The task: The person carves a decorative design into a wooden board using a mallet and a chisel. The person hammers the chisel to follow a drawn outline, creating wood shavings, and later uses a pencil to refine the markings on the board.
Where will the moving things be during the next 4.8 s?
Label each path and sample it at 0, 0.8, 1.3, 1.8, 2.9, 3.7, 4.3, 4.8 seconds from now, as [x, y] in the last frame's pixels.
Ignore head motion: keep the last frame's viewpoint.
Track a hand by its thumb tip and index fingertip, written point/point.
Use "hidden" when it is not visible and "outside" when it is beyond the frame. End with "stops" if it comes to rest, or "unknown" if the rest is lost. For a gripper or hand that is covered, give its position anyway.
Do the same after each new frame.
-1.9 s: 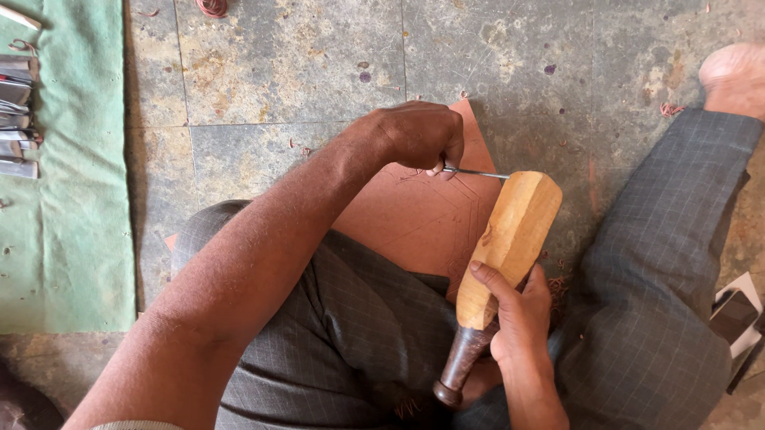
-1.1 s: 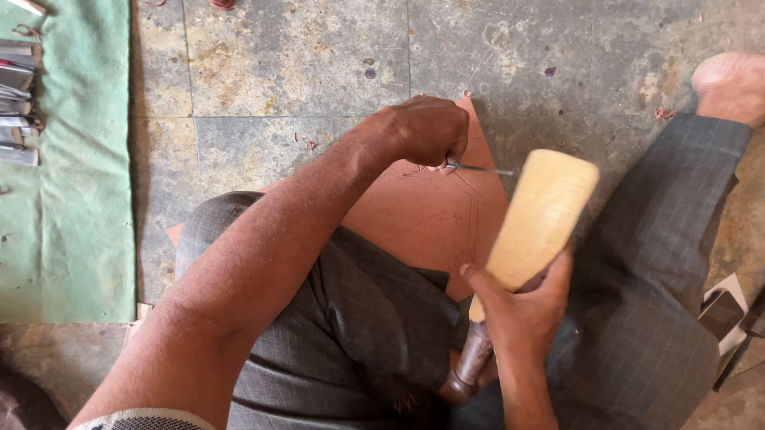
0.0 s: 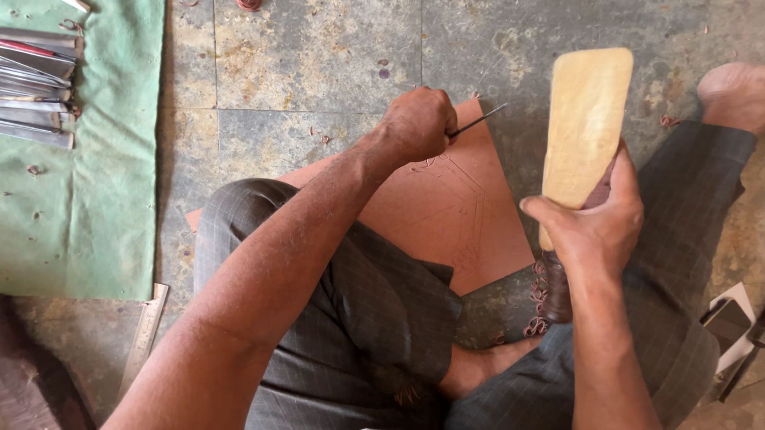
two-tone wooden mallet: [577, 173] [567, 123] [551, 96] [532, 78] [513, 65] [489, 65] [487, 77] [468, 76]
thin metal chisel: [461, 129] [449, 114] [436, 104] [424, 101] [411, 106] [401, 123] [397, 131] [395, 135]
left hand: [439, 139]/[444, 140] [427, 128]/[437, 131] [421, 121]/[430, 121] [415, 119]/[421, 117] [411, 127]/[412, 121] [409, 137]/[406, 129] [405, 140]/[404, 140] [404, 141]/[402, 141]
right hand: [520, 202]/[587, 128] [529, 168]/[581, 81] [522, 136]/[562, 41] [512, 122]/[539, 17] [507, 85]/outside [480, 84]/[459, 13] [466, 82]/[429, 27] [451, 90]/[412, 33]

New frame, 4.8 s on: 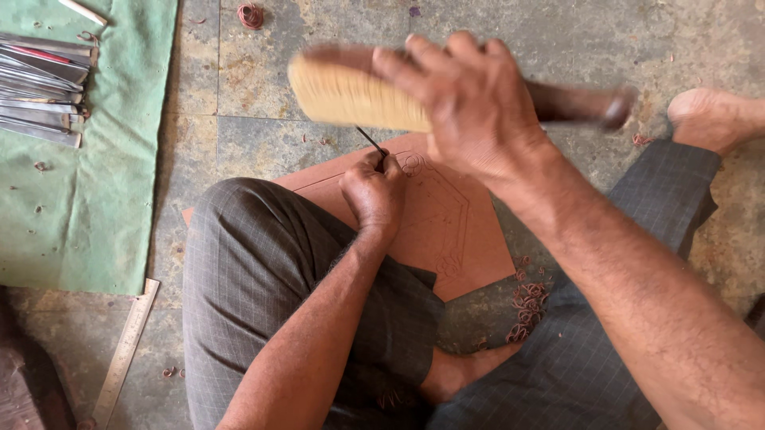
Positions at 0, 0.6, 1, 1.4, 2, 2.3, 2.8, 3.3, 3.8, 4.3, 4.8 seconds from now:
two-tone wooden mallet: [442, 93] [444, 100] [432, 102] [467, 102] [524, 239] [514, 240] [505, 255] [504, 267] [511, 273] [564, 224] [546, 175]
thin metal chisel: [380, 149] [384, 159] [351, 145] [393, 155] [454, 169] [455, 177] [451, 182] [453, 188] [441, 156] [427, 122] [435, 129]
left hand: [389, 155]/[387, 155] [388, 159]/[388, 161] [373, 145]/[378, 149] [402, 141]/[398, 134] [428, 167]/[438, 175] [427, 174]/[433, 182] [429, 172]/[432, 185] [432, 180]/[433, 189] [422, 86]/[438, 85] [418, 141]/[419, 130] [415, 149]/[419, 143]
right hand: [428, 106]/[387, 53] [409, 99]/[366, 73] [441, 114]/[402, 66] [476, 130]/[469, 57] [492, 253]/[522, 225] [467, 261]/[527, 220] [458, 276]/[541, 228] [450, 283]/[520, 252] [474, 290]/[516, 262] [566, 247]/[551, 200] [500, 209]/[545, 148]

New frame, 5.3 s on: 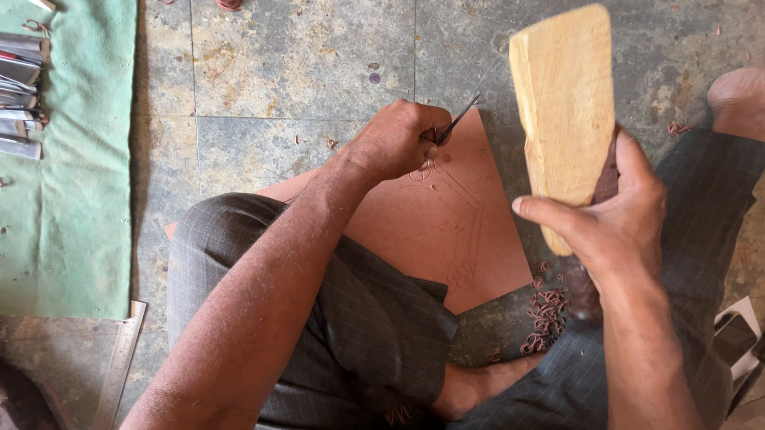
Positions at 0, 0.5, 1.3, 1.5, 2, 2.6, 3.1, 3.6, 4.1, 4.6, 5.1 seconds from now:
two-tone wooden mallet: [571, 155] [546, 136] [531, 89] [519, 82] [506, 73] [479, 78] [479, 86] [478, 96] [494, 125] [740, 391] outside
thin metal chisel: [451, 127] [440, 121] [419, 109] [410, 113] [396, 123] [387, 133] [386, 145] [390, 156] [400, 185] [461, 246] [518, 302]
left hand: [427, 140]/[434, 141] [422, 141]/[423, 142] [418, 139]/[413, 131] [414, 135]/[407, 130] [404, 138]/[399, 135] [394, 141]/[393, 145] [400, 145]/[394, 147] [404, 145]/[398, 148] [434, 184]/[432, 190] [475, 242]/[465, 245] [514, 332]/[514, 318]
right hand: [520, 200]/[566, 127] [517, 177]/[572, 82] [518, 130]/[528, 26] [507, 114]/[507, 17] [485, 83]/[450, 12] [457, 76]/[411, 35] [453, 83]/[400, 55] [446, 87]/[392, 70] [494, 144]/[465, 95] outside/[745, 331] [761, 408]/[748, 387]

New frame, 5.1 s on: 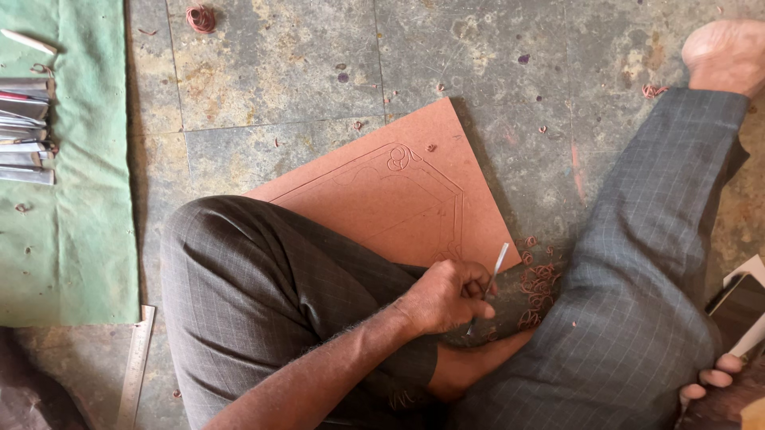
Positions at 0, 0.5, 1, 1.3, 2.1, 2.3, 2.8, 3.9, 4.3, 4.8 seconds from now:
two-tone wooden mallet: [732, 408] [722, 399] [692, 306] [549, 166] [516, 84] [513, 77] [513, 73] [501, 67] [477, 50] [475, 54]
thin metal chisel: [491, 281] [474, 203] [417, 102] [415, 108] [415, 113] [416, 113] [412, 112] [401, 117] [394, 113] [385, 121]
left hand: [489, 310]/[489, 297] [474, 226]/[475, 215] [419, 122]/[414, 105] [417, 128]/[412, 110] [419, 133]/[409, 121] [418, 134]/[408, 120] [414, 132]/[405, 120] [408, 134]/[399, 120] [402, 134]/[392, 123] [396, 137]/[385, 130]
right hand: outside/[755, 358] outside/[748, 365] [660, 332]/[688, 281] [521, 220]/[568, 130] [501, 126]/[513, 20] [506, 123]/[515, 11] [502, 126]/[511, 16] [492, 103]/[478, 7] [486, 91]/[459, 5] [466, 72]/[429, 16]

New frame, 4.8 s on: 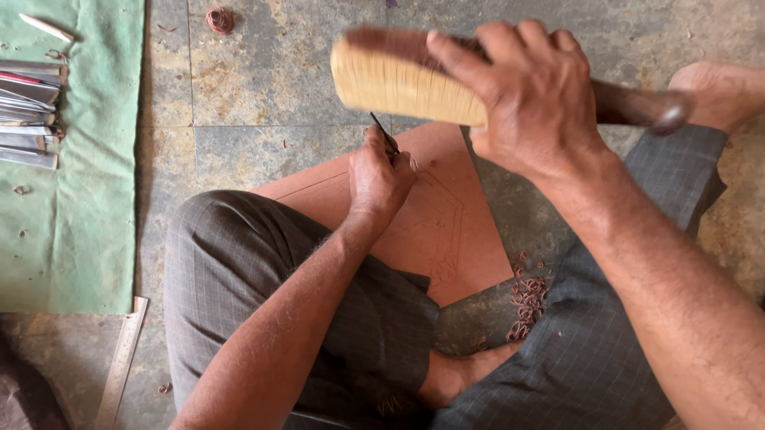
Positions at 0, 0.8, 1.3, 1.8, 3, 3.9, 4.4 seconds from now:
two-tone wooden mallet: [484, 86] [476, 102] [465, 113] [436, 129] [475, 143] [571, 193] [558, 162]
thin metal chisel: [390, 141] [387, 166] [385, 172] [385, 181] hidden [441, 140] [441, 139]
left hand: [400, 157]/[389, 150] [398, 163]/[385, 166] [397, 161]/[386, 166] [396, 171]/[392, 180] [383, 150]/[379, 147] [441, 156]/[436, 138] [440, 154]/[436, 138]
right hand: [474, 101]/[441, 49] [453, 112]/[399, 79] [431, 109]/[382, 94] [408, 122]/[364, 120] [462, 143]/[430, 126] [523, 229]/[575, 159] [515, 209]/[565, 129]

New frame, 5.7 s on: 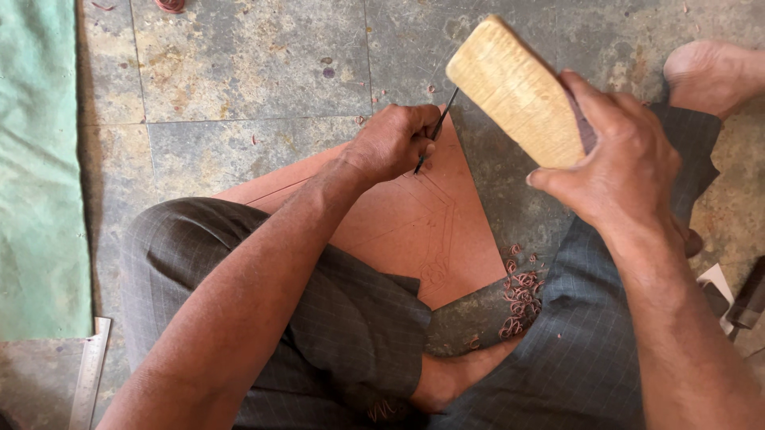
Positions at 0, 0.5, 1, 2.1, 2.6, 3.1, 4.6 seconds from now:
two-tone wooden mallet: [552, 129] [556, 149] [551, 178] [739, 397] [747, 425] outside [707, 375]
thin metal chisel: [436, 130] [442, 135] [448, 146] [23, 238] hidden hidden [448, 285]
reddish-brown carving board: [371, 222] [371, 222] [371, 222] [371, 222] [365, 213] [348, 221] [316, 160]
left hand: [430, 145]/[423, 137] [433, 148]/[430, 144] [434, 156]/[429, 160] [42, 257]/[54, 270] [187, 383]/[188, 366] [178, 336]/[180, 334] [444, 296]/[438, 243]
right hand: [529, 172]/[571, 72] [529, 192]/[585, 101] [515, 220]/[579, 145] outside/[727, 341] outside/[731, 379] outside/[737, 407] [762, 399]/[701, 341]

